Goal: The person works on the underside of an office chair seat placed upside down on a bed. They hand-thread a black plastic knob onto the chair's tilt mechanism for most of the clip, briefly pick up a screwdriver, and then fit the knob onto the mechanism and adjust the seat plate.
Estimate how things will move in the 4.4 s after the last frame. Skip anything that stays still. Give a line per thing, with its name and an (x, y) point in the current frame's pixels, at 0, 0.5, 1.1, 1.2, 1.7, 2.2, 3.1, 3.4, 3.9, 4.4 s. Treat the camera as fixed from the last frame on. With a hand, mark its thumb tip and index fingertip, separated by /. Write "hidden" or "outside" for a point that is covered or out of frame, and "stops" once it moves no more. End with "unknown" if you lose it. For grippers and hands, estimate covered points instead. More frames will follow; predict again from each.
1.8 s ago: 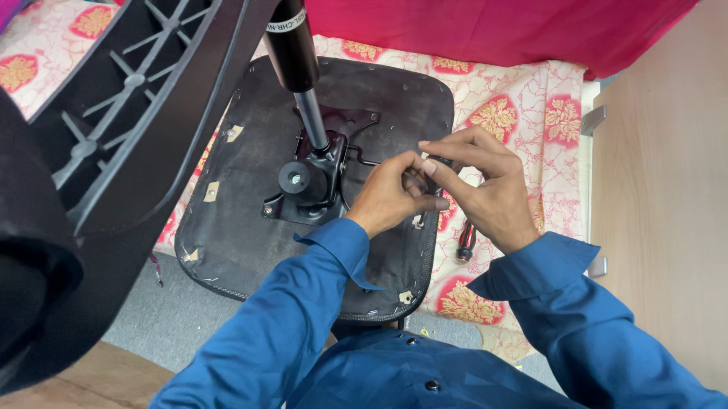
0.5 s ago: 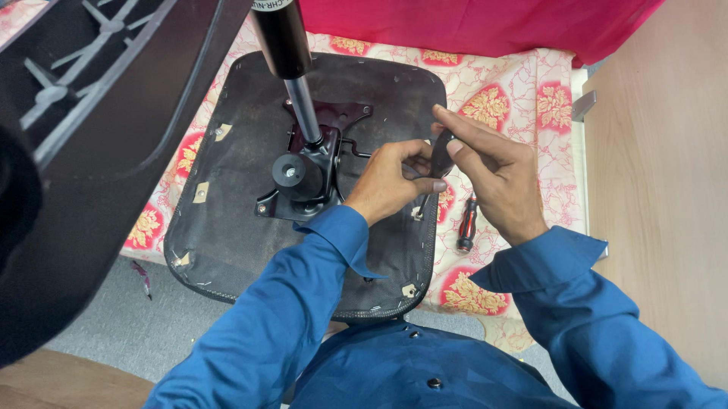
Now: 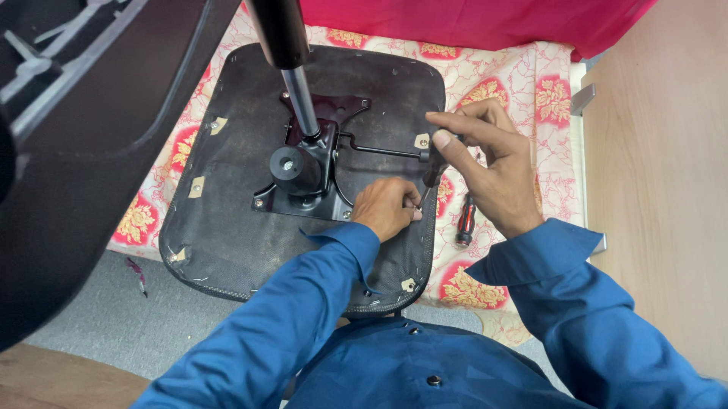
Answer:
black-handled screwdriver: (435, 165) (439, 164) (438, 156) stops
left hand: (417, 218)/(413, 205) (444, 208)/(425, 183) (452, 178)/(428, 162) (452, 178)/(435, 159) (451, 177)/(429, 154) (457, 183)/(433, 147) (451, 179)/(433, 132) (452, 178)/(438, 128) (448, 179)/(431, 122) (451, 185)/(433, 130)
right hand: (438, 143)/(432, 116) (438, 144)/(439, 119) (435, 142)/(433, 118) (434, 143)/(433, 119) (431, 146)/(429, 114) (451, 144)/(431, 118) (433, 149)/(432, 117) (453, 137)/(441, 105) (442, 134)/(439, 107) (439, 145)/(438, 112)

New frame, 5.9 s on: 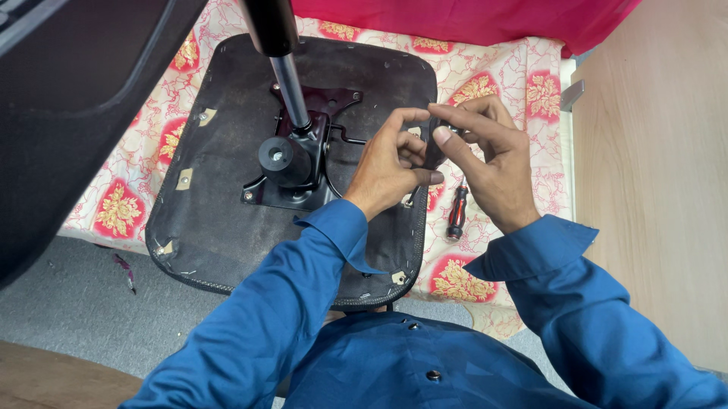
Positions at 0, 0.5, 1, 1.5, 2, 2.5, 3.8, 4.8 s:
right hand: (439, 138)/(434, 107) (428, 142)/(430, 110) (445, 134)/(441, 105) (453, 137)/(447, 100) (455, 140)/(445, 107) (441, 142)/(439, 114) (436, 135)/(434, 109) (443, 137)/(438, 104)

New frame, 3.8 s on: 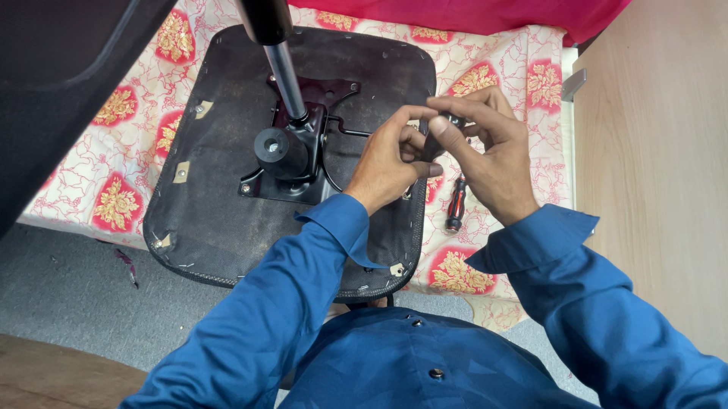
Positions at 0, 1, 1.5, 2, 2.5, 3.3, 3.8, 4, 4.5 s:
left hand: (440, 173)/(434, 121) (446, 174)/(432, 120) (438, 168)/(430, 112) (441, 168)/(431, 111) (440, 169)/(428, 106) (439, 167)/(431, 110) (443, 167)/(432, 105) (443, 162)/(434, 101) (443, 166)/(430, 92)
right hand: (435, 125)/(433, 99) (441, 128)/(436, 93) (449, 125)/(440, 88) (446, 126)/(437, 92) (438, 128)/(439, 99) (445, 121)/(439, 95) (434, 127)/(434, 98) (452, 112)/(440, 86) (440, 122)/(438, 94)

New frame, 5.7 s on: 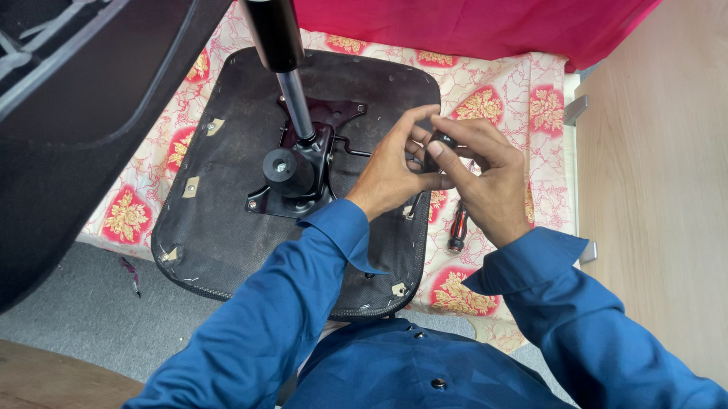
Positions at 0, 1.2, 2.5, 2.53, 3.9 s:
black-handled screwdriver: (433, 157) (433, 154) (435, 161) (435, 161) (435, 208)
small metal screw: (409, 211) (409, 211) (409, 211) (409, 211) (414, 150)
left hand: (451, 184)/(437, 110) (443, 179)/(420, 101) (436, 178)/(418, 102) (436, 178)/(419, 102) (425, 155)/(425, 134)
right hand: (436, 149)/(435, 120) (441, 151)/(435, 116) (431, 156)/(436, 123) (431, 156)/(437, 124) (443, 209)/(446, 202)

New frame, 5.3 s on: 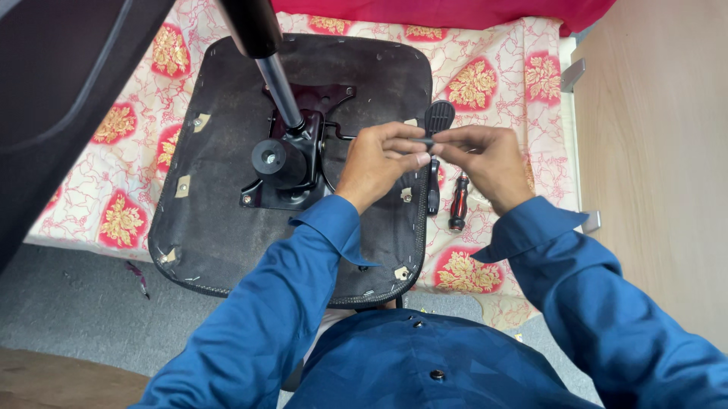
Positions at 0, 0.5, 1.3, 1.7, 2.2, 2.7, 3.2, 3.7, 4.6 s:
black-handled screwdriver: (433, 191) (433, 191) (437, 180) (441, 171) (514, 131) (493, 188) (471, 199) (464, 196) (469, 218)
small metal screw: (425, 145) (408, 178) (380, 185) (396, 204) (405, 247) (416, 260) (418, 264) (415, 259) (418, 258)
left hand: (424, 160)/(422, 133) (407, 186)/(408, 169) (382, 182)/(380, 172) (399, 211)/(399, 199) (407, 250)/(408, 237) (412, 264)/(420, 254) (417, 270)/(423, 261) (418, 272)/(416, 242) (420, 270)/(417, 236)
right hand: (439, 151)/(439, 140) (422, 181)/(414, 173) (431, 211)/(429, 181) (431, 182)/(436, 170) (529, 123)/(565, 95) (507, 167)/(549, 134) (464, 193)/(511, 157) (453, 192)/(493, 141) (454, 208)/(496, 169)

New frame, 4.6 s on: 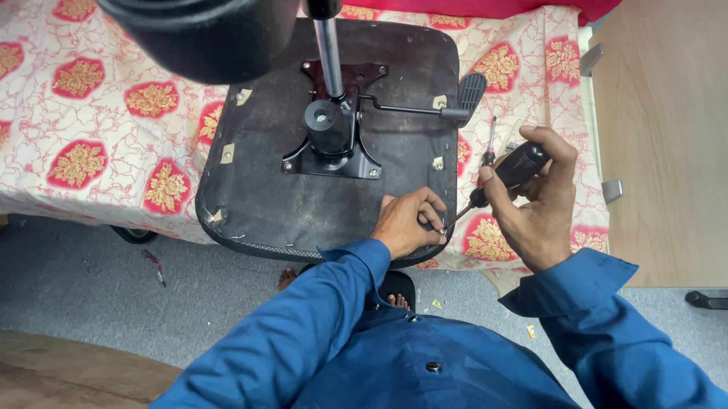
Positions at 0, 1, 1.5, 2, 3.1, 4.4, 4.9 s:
black-handled screwdriver: (502, 180) (473, 176) (472, 179) (471, 184) (467, 184) stops
left hand: (444, 245)/(440, 213) (437, 236)/(432, 205) (434, 234)/(433, 198) (437, 240)/(437, 196) (472, 219)/(454, 176) (471, 223)/(455, 179) (466, 217)/(453, 170)
right hand: (485, 173)/(529, 131) (491, 168)/(488, 128) (473, 169)/(477, 130) (453, 176)/(464, 148) (471, 185)/(465, 151) (471, 195)/(467, 164) (473, 195)/(469, 161)

